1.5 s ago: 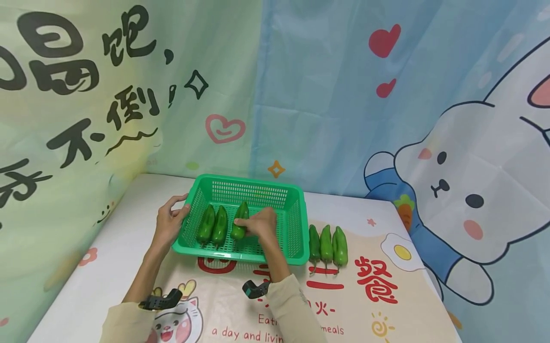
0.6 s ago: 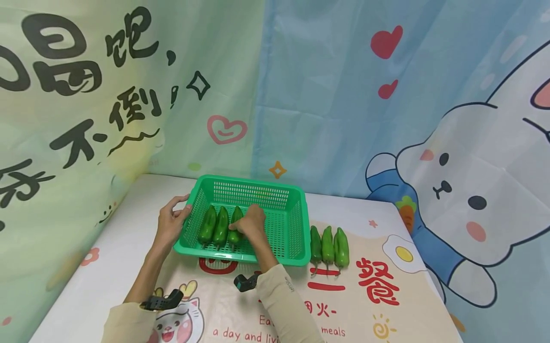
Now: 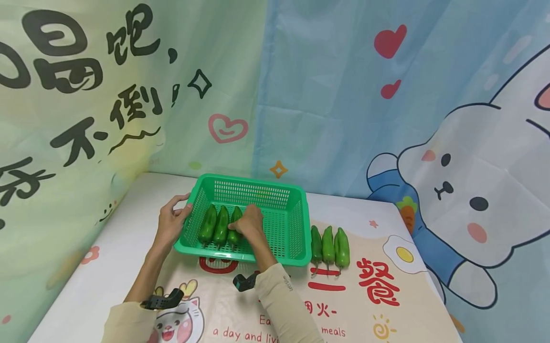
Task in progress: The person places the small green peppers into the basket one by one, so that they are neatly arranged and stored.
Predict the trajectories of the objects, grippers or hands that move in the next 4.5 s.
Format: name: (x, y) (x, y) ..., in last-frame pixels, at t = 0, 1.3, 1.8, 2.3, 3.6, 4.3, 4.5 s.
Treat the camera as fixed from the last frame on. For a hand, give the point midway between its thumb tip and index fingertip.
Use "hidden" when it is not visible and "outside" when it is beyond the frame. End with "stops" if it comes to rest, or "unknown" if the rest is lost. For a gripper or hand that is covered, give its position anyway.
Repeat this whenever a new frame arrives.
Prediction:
right hand: (242, 221) (252, 219) (280, 219) (322, 226) (355, 249) (350, 248) (350, 247)

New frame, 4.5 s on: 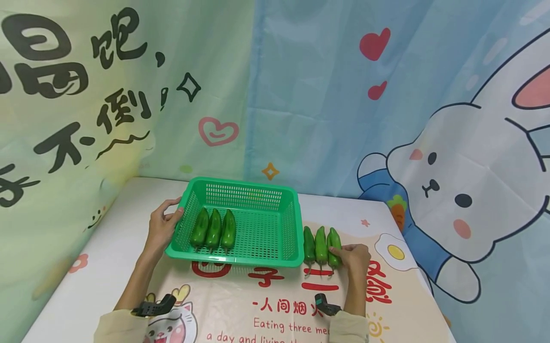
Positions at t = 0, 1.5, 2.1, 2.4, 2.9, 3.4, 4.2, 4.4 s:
plump light green pepper: (334, 248) (338, 245) (337, 240) (333, 238) (327, 236) (322, 233) (312, 229) (309, 228)
right hand: (342, 247) (345, 242) (342, 237) (339, 235) (334, 232) (329, 231) (321, 228) (318, 226)

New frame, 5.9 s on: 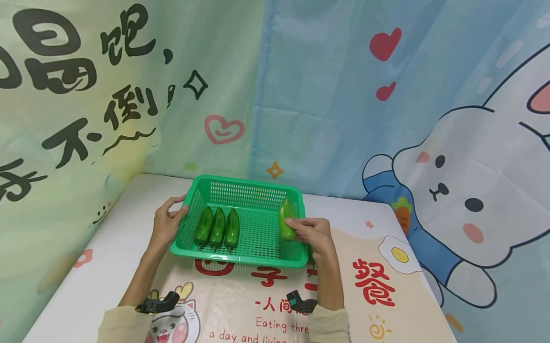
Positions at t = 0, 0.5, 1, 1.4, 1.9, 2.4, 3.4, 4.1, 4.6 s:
plump light green pepper: (286, 220) (277, 219) (268, 218) (262, 220) (254, 222) (250, 226) (247, 227) stops
right hand: (295, 220) (286, 219) (277, 219) (270, 220) (263, 223) (260, 226) (255, 222) (255, 225) (268, 223)

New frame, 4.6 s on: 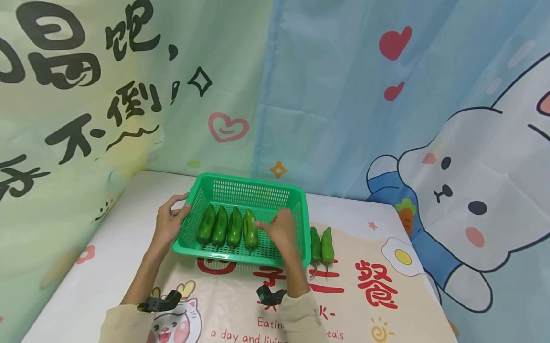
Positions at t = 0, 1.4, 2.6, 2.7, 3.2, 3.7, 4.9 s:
curved green pepper: (327, 247) (327, 247) (326, 246) (326, 246) (326, 246) (330, 244) (331, 233)
right hand: (271, 223) (338, 242) (335, 246) (336, 246) (333, 247) (338, 243) (340, 232)

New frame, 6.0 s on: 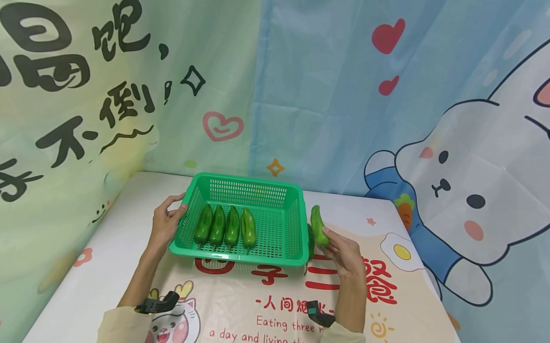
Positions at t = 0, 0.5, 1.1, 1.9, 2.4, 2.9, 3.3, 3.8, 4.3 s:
curved green pepper: (318, 226) (307, 222) (294, 215) (272, 216) (267, 218) (263, 221) (260, 225) stops
right hand: (328, 227) (318, 224) (305, 219) (282, 219) (277, 221) (272, 225) (270, 229) (267, 229) (267, 231)

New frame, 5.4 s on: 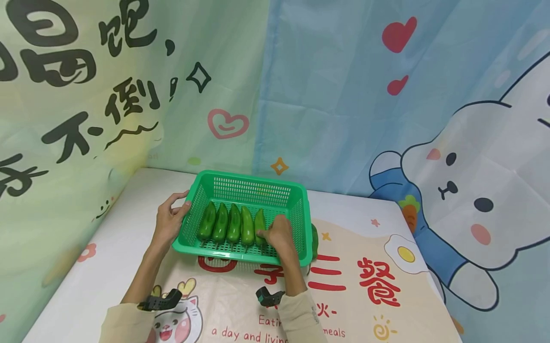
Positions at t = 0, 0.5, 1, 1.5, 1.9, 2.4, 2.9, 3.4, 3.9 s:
right hand: (271, 229) (293, 220) (329, 222) (335, 231) (336, 235) (333, 240) (324, 245) stops

